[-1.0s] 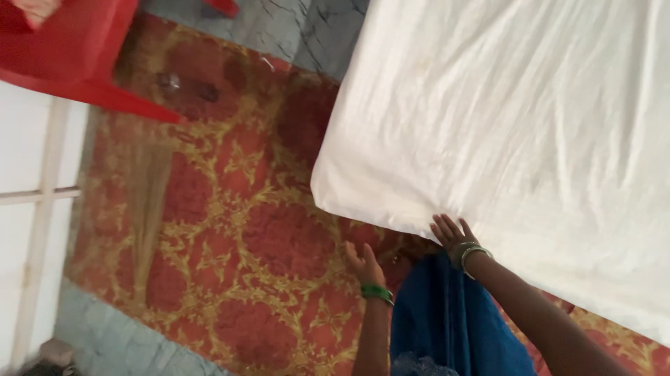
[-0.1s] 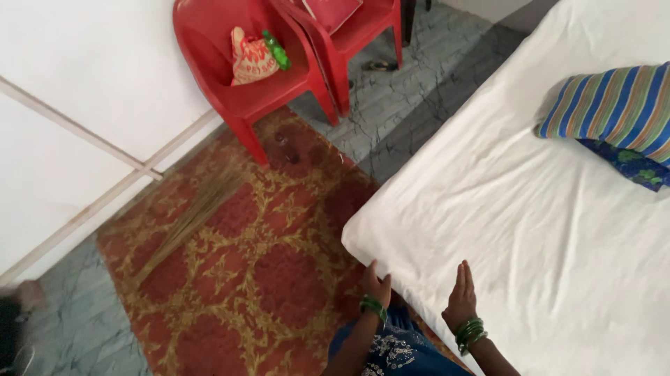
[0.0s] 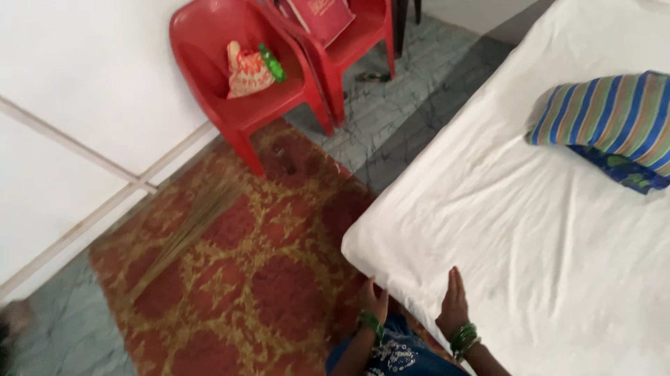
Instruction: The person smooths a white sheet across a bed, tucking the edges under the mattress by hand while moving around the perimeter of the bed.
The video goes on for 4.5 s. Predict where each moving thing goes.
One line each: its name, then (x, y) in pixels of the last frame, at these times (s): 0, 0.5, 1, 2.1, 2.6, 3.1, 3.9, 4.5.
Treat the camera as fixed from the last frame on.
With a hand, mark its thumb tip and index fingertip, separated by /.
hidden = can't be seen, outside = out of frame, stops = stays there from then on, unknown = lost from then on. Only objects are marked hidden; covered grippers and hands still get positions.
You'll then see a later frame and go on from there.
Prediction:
left hand: (389, 283)/(373, 269) (305, 251)/(298, 240) (278, 238)/(279, 231) (301, 136)/(306, 138) (331, 86)/(335, 90) (351, 58)/(356, 62) outside outside
right hand: (453, 306)/(453, 269) (349, 281)/(363, 244) (315, 257)/(333, 227) (341, 148)/(353, 121) (363, 100)/(373, 80) (356, 51)/(380, 34) outside outside

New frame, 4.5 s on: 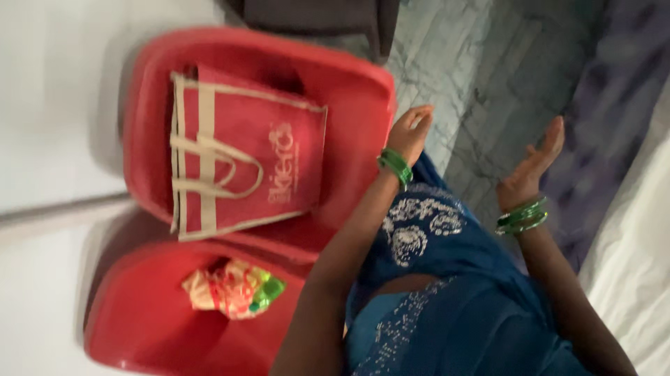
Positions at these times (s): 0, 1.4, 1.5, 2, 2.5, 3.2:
left hand: (429, 117)/(429, 109) outside outside outside outside outside
right hand: (500, 175)/(561, 127) outside outside outside outside outside

